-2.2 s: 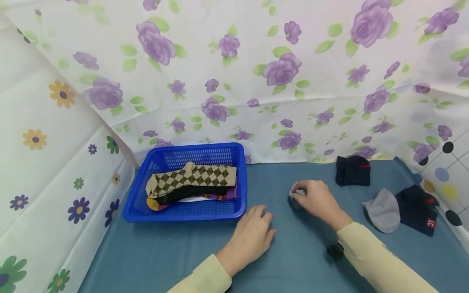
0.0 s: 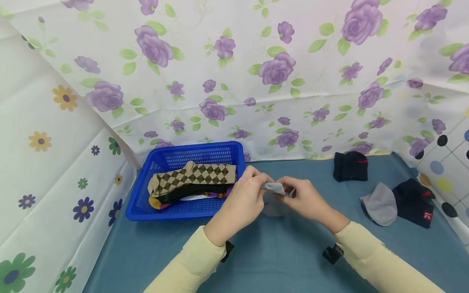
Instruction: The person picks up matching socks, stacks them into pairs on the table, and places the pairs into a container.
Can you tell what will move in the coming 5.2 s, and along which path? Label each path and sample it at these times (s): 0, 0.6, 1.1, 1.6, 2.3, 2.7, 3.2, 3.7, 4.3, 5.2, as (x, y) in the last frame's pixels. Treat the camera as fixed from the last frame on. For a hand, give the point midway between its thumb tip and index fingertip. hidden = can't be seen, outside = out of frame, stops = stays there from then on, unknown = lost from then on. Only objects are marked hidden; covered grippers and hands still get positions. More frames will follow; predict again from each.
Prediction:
gray sock: (275, 194) (283, 200) (292, 191) (292, 201) (288, 201) (288, 199) (288, 207) stops
gray sock: (380, 204) (380, 204) (380, 204) (380, 204) (380, 204) (380, 204) (380, 204) (376, 199) (371, 193) (305, 194)
left hand: (265, 184) (249, 192) (265, 206) (264, 219) (259, 213) (258, 210) (261, 211) (271, 208) (270, 216) (284, 208)
right hand: (272, 193) (293, 201) (308, 191) (300, 207) (296, 206) (300, 205) (304, 203) (345, 186) (348, 196) (297, 188)

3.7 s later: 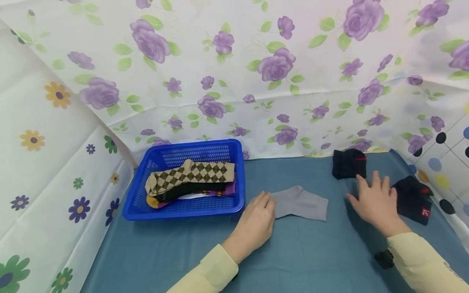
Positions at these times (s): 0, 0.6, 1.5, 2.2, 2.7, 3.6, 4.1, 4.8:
gray sock: (375, 196) (370, 191) (306, 193) (285, 192) (277, 186) (297, 182) (291, 186) (291, 191)
left hand: (271, 206) (269, 214) (284, 206) (273, 194) (261, 170) (279, 168) (281, 173) (289, 184)
right hand: (344, 183) (347, 194) (297, 187) (283, 193) (287, 189) (291, 167) (277, 175) (281, 171)

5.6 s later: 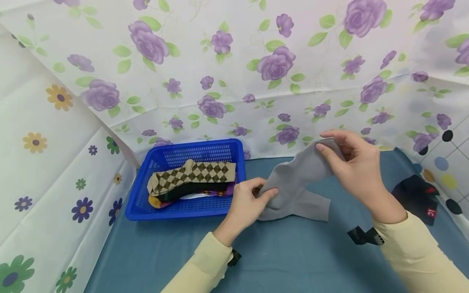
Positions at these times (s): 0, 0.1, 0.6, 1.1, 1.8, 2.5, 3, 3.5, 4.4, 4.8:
gray sock: (298, 174) (297, 175) (295, 175) (298, 180) (296, 195) (294, 202) stops
left hand: (272, 189) (270, 189) (261, 186) (267, 190) (262, 201) (262, 208) (274, 206) (268, 205) (257, 204) (258, 202)
right hand: (314, 143) (319, 144) (321, 157) (315, 175) (311, 190) (311, 198) (301, 197) (296, 203) (303, 198) (309, 197)

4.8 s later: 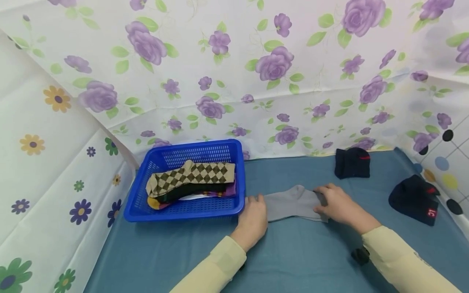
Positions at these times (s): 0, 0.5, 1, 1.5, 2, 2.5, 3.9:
gray sock: (292, 203) (295, 206) (294, 209) (283, 189) (236, 167) (200, 160) (189, 172)
left hand: (258, 202) (259, 205) (261, 213) (251, 193) (207, 169) (173, 163) (162, 173)
right hand: (309, 197) (314, 204) (318, 208) (308, 190) (267, 169) (227, 162) (214, 175)

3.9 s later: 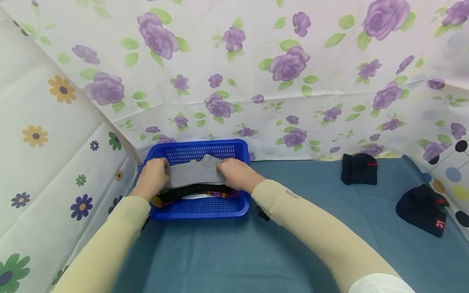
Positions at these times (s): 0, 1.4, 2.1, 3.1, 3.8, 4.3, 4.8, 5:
black sock with red logo: (360, 169) (360, 169) (360, 169) (360, 167) (318, 184) (296, 206) (284, 196) (289, 198)
left hand: (166, 171) (238, 170) (276, 207) (274, 213) (280, 217) (282, 200) (278, 203) (284, 205)
right hand: (219, 175) (253, 166) (285, 193) (337, 176) (316, 181) (298, 194) (286, 187) (284, 198)

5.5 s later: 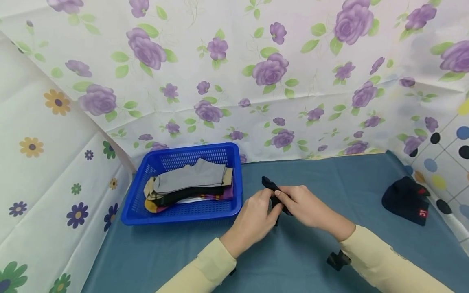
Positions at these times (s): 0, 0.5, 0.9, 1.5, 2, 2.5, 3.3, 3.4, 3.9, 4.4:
black sock with red logo: (275, 195) (281, 197) (290, 182) (293, 188) (294, 201) (291, 203) (285, 204) (285, 203) (292, 203) (292, 203)
left hand: (276, 198) (268, 191) (258, 191) (263, 198) (260, 207) (258, 209) (259, 211) (259, 211) (263, 205) (271, 212)
right hand: (272, 196) (280, 192) (295, 178) (298, 187) (302, 195) (300, 194) (297, 207) (297, 207) (323, 179) (376, 174)

